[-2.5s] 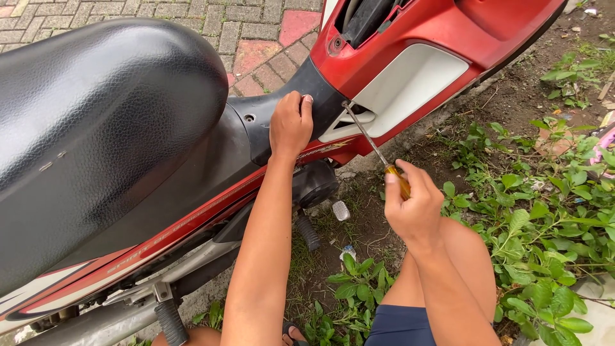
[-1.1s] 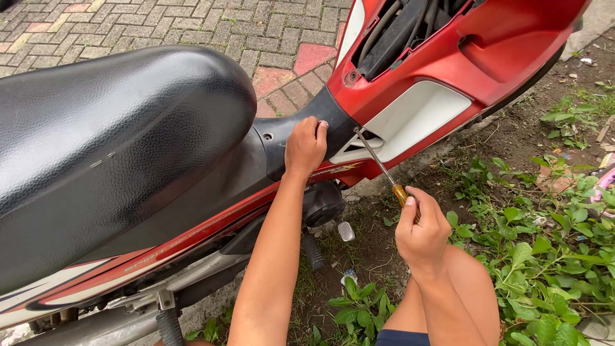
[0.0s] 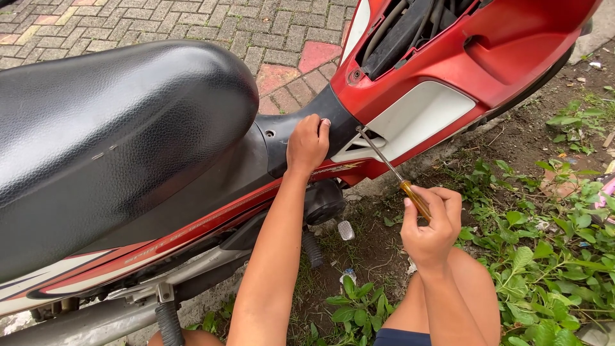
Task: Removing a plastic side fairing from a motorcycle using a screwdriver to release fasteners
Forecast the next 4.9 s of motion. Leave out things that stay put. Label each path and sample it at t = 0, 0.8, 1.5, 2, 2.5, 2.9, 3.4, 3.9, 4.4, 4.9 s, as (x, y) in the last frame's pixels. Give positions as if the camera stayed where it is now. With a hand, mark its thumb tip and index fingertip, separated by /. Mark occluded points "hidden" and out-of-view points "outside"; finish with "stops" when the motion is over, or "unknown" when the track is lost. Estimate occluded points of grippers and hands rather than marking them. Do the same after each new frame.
left hand: (325, 120)/(323, 132) (324, 121)/(323, 131) (324, 121)/(323, 131) (324, 121)/(323, 131) (323, 117)/(320, 127) (302, 115)/(297, 119) (323, 116)/(329, 120) (362, 127)/(363, 137) stops
right hand: (413, 196)/(414, 187) (410, 196)/(417, 185) (410, 193)/(422, 183) (411, 194)/(413, 189) (411, 196)/(412, 188) (401, 197)/(400, 194) (398, 198)/(402, 194) (400, 200)/(396, 196) (407, 204)/(405, 194) (407, 205)/(406, 192)

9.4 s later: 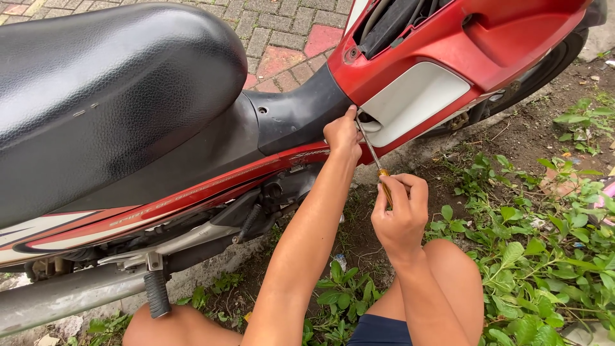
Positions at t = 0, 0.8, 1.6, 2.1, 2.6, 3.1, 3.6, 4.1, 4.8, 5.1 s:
amber-handled screwdriver: (380, 166) (382, 169) (389, 177) (439, 164) (422, 159) (410, 163) (390, 168) (412, 168) (389, 159) (387, 158)
small metal screw: hidden (354, 110) (346, 120) (330, 139) (332, 156) hidden hidden hidden hidden hidden
left hand: (352, 111)/(356, 119) (349, 113)/(363, 113) (336, 109)/(344, 107) (328, 139)/(334, 138) (328, 143)/(340, 138) (329, 181)/(337, 162) (320, 101)/(312, 111) (318, 135)/(286, 85) (323, 141)/(300, 91) (335, 123)/(309, 88)
right hand: (383, 181)/(384, 179) (392, 189)/(392, 178) (401, 196)/(400, 184) (438, 190)/(430, 175) (428, 184)/(418, 172) (410, 187)/(404, 174) (373, 190)/(372, 186) (390, 184)/(392, 181) (371, 174)/(372, 177) (368, 173)/(369, 175)

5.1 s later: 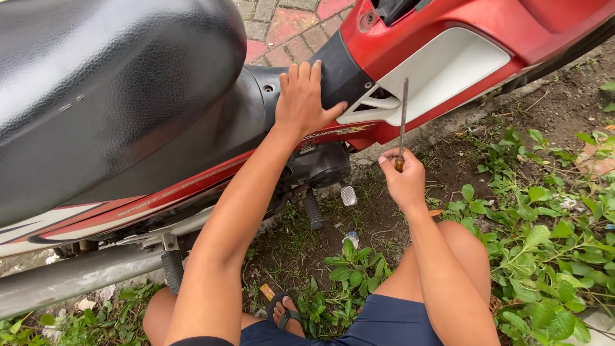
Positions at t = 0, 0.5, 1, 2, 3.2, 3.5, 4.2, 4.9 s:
amber-handled screwdriver: (402, 142) (409, 146) (405, 144) (400, 143) (359, 146) (337, 117) (362, 152) (419, 198)
black plastic fairing cover: (329, 83) (329, 83) (329, 83) (329, 83) (309, 97) (305, 93) (323, 101) (333, 190)
left hand: (345, 103)/(317, 65) (361, 89)/(351, 91) (366, 88)/(352, 92) (363, 87)/(349, 94) (329, 60)/(296, 70) (329, 55)/(297, 72) (339, 22)/(313, 55) (294, 117)/(301, 139)
right hand: (381, 159)/(381, 160) (391, 163)/(389, 161) (386, 162)/(386, 161) (380, 159)/(379, 161) (345, 152)/(338, 154) (317, 124)/(332, 118) (349, 136)/(371, 123) (384, 190)/(405, 169)

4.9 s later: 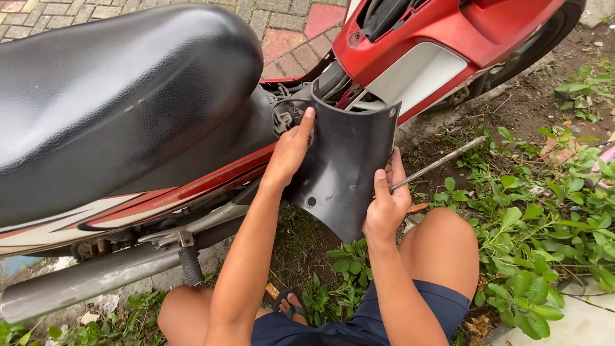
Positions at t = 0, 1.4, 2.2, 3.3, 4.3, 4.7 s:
amber-handled screwdriver: (411, 178) (434, 273) (423, 195) (489, 126) hidden hidden
black plastic fairing cover: (346, 163) (391, 181) (358, 198) (393, 193) (69, 316) hidden
left hand: (313, 109)/(312, 133) (309, 243)/(322, 243) (308, 202)/(307, 194) (163, 123)/(212, 93) unknown
right hand: (382, 173)/(398, 155) (435, 303)/(415, 246) (389, 196)/(385, 166) (430, 163)/(426, 121) unknown

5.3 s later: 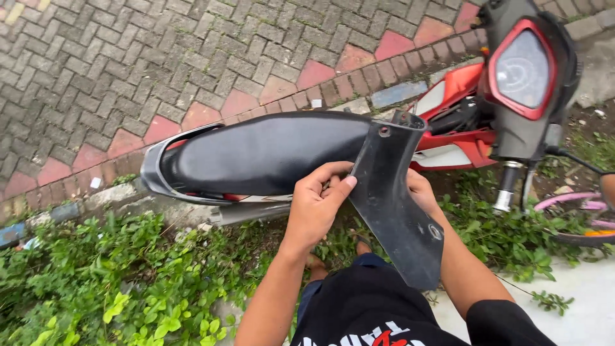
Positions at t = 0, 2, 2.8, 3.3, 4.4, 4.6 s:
amber-handled screwdriver: hidden (151, 125) (130, 56) outside outside outside
black plastic fairing cover: (396, 197) (33, 156) (121, 51) outside outside outside
left hand: (351, 180)/(353, 168) (8, 157)/outside (120, 63)/(113, 60) outside outside outside
right hand: (396, 180)/(390, 181) (144, 133)/(154, 129) (121, 59)/(134, 54) outside outside outside

